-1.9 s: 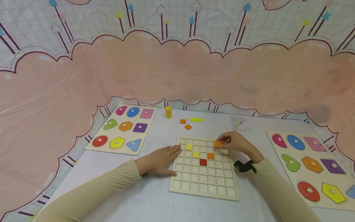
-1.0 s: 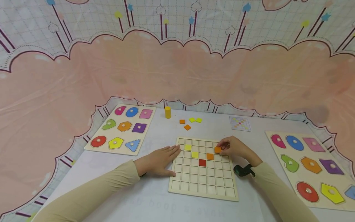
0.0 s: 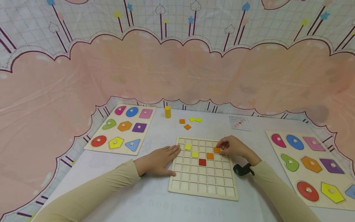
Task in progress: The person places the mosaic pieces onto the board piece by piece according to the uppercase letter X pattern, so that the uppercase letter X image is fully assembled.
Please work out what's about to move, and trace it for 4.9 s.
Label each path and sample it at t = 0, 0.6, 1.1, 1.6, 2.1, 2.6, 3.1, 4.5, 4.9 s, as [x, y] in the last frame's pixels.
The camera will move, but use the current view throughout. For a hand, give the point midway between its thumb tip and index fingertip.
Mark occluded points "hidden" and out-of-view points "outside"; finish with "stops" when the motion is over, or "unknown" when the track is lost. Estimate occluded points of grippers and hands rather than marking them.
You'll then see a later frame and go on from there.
right hand: [214, 150] [215, 149] [209, 131] [201, 121] [199, 120] [196, 120] [190, 123] [183, 129] [185, 129]

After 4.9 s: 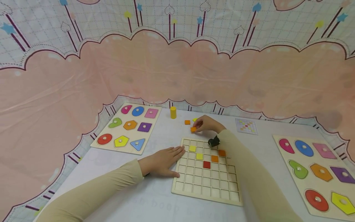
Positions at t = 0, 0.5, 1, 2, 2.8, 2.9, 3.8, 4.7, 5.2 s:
orange square mosaic tile: [194, 129] [197, 132] [201, 146] [200, 170] stops
right hand: [191, 130] [195, 133] [198, 148] [197, 170] [199, 163] [199, 159] [191, 123] [184, 123] [183, 125]

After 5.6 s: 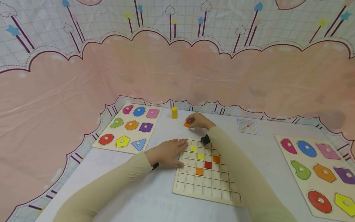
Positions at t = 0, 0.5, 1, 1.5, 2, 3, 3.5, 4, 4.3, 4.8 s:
orange square mosaic tile: [187, 125] [187, 125] [187, 126] [191, 125] [196, 130] [195, 163] [192, 175] [191, 177] stops
right hand: [184, 125] [184, 125] [185, 127] [188, 126] [193, 131] [193, 164] [189, 176] [189, 176] [190, 175] [199, 156]

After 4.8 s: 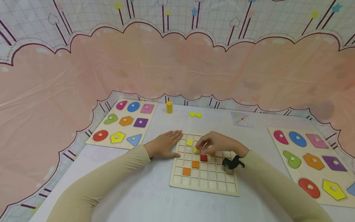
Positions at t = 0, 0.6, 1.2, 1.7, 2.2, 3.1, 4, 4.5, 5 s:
yellow square mosaic tile: [199, 115] [199, 115] [199, 115] [198, 116] [199, 117] [201, 120] [205, 125] [208, 143] [211, 163]
right hand: [195, 151] [201, 123] [198, 113] [195, 113] [194, 117] [198, 121] [202, 126] [206, 144] [209, 163]

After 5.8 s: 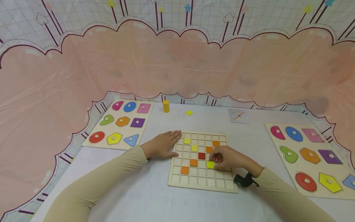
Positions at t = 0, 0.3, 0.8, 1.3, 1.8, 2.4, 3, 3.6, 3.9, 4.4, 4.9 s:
right hand: [209, 165] [208, 164] [207, 165] [207, 153] [196, 120] [187, 113] [187, 116] stops

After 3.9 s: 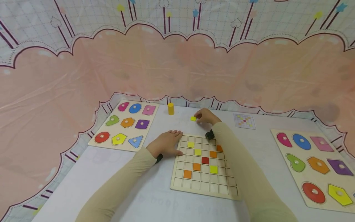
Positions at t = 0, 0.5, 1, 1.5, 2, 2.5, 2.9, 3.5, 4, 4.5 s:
yellow square mosaic tile: [193, 118] [193, 119] [193, 120] [193, 121] [193, 122] [194, 122] [197, 123] [204, 135] [214, 161] hidden
right hand: [191, 120] [191, 120] [190, 121] [191, 121] [191, 122] [192, 123] [196, 124] [202, 136] [213, 162] unknown

